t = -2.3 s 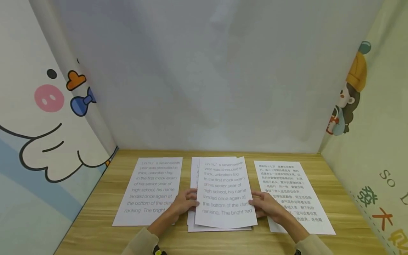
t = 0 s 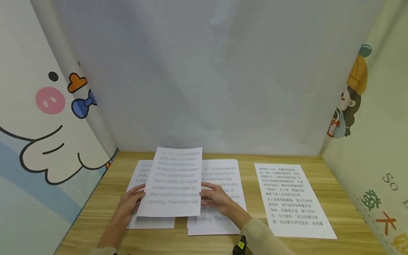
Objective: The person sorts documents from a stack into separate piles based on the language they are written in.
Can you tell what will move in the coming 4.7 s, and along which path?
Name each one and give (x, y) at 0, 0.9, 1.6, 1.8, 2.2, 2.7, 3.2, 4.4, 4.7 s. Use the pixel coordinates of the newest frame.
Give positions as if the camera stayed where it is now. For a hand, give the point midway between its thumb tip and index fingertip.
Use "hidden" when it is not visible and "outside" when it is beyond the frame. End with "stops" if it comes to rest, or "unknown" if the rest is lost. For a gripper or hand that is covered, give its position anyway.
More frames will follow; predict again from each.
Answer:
white sheet with English text: (174, 181) (153, 191) (150, 191) stops
left hand: (147, 186) (126, 193) (121, 194) (119, 192) (135, 186) (169, 183) (184, 186) (192, 190) (193, 194)
right hand: (198, 184) (176, 191) (178, 192) (180, 193) (194, 189) (215, 185) (236, 186) (242, 190) (239, 195)

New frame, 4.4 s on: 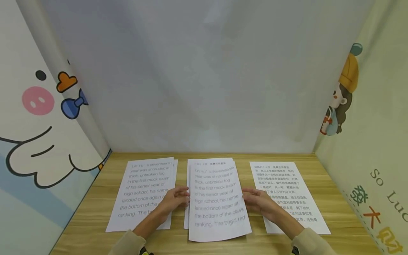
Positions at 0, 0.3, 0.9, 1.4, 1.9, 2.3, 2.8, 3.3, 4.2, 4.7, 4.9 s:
white sheet with English text: (217, 199) (218, 200) (218, 203) (215, 193) (207, 181) (203, 178) (192, 177) (179, 179) (155, 189) (150, 194) (148, 192)
left hand: (187, 190) (189, 194) (190, 200) (185, 191) (177, 184) (173, 182) (164, 181) (151, 183) (128, 192) (121, 192) (117, 193)
right hand: (238, 189) (235, 194) (237, 199) (237, 194) (231, 186) (226, 184) (218, 183) (205, 183) (180, 188) (174, 191) (173, 192)

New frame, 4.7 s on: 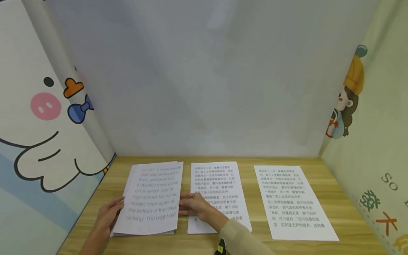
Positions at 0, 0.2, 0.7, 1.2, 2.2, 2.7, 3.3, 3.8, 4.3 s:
left hand: (125, 196) (121, 196) (125, 193) (160, 189) (185, 195) (188, 194) (188, 193) (190, 199) (190, 196)
right hand: (177, 195) (177, 196) (190, 190) (218, 182) (239, 186) (239, 187) (239, 186) (238, 195) (239, 193)

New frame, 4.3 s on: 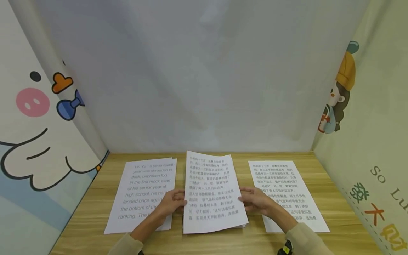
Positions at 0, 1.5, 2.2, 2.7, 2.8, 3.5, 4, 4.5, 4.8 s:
white sheet with Chinese text: (213, 192) (250, 185) (279, 185) (289, 193) (288, 195) (284, 194) stops
left hand: (185, 193) (221, 188) (248, 188) (258, 192) (258, 194) (247, 190) (223, 187) (199, 190) (188, 189)
right hand: (234, 189) (271, 187) (298, 186) unknown

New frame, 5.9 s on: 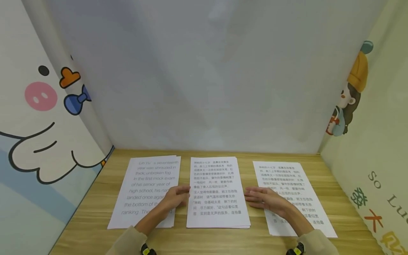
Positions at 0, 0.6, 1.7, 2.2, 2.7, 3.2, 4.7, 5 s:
white sheet with Chinese text: (216, 191) (217, 192) (217, 188) (222, 182) (232, 181) (241, 183) (287, 188) (291, 191)
left hand: (188, 187) (188, 184) (189, 193) (193, 190) (203, 190) (213, 191) (257, 196) (260, 196)
right hand: (243, 187) (244, 183) (239, 191) (244, 187) (254, 187) (264, 188) unknown

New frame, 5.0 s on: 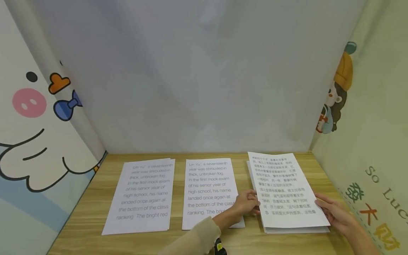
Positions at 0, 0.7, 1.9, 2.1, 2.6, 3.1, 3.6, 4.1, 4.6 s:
left hand: (254, 195) (252, 198) (231, 188) (221, 186) (197, 183) (181, 183) (182, 186) stops
right hand: (304, 193) (304, 197) (295, 194) (286, 190) (267, 185) (251, 184) (241, 184) stops

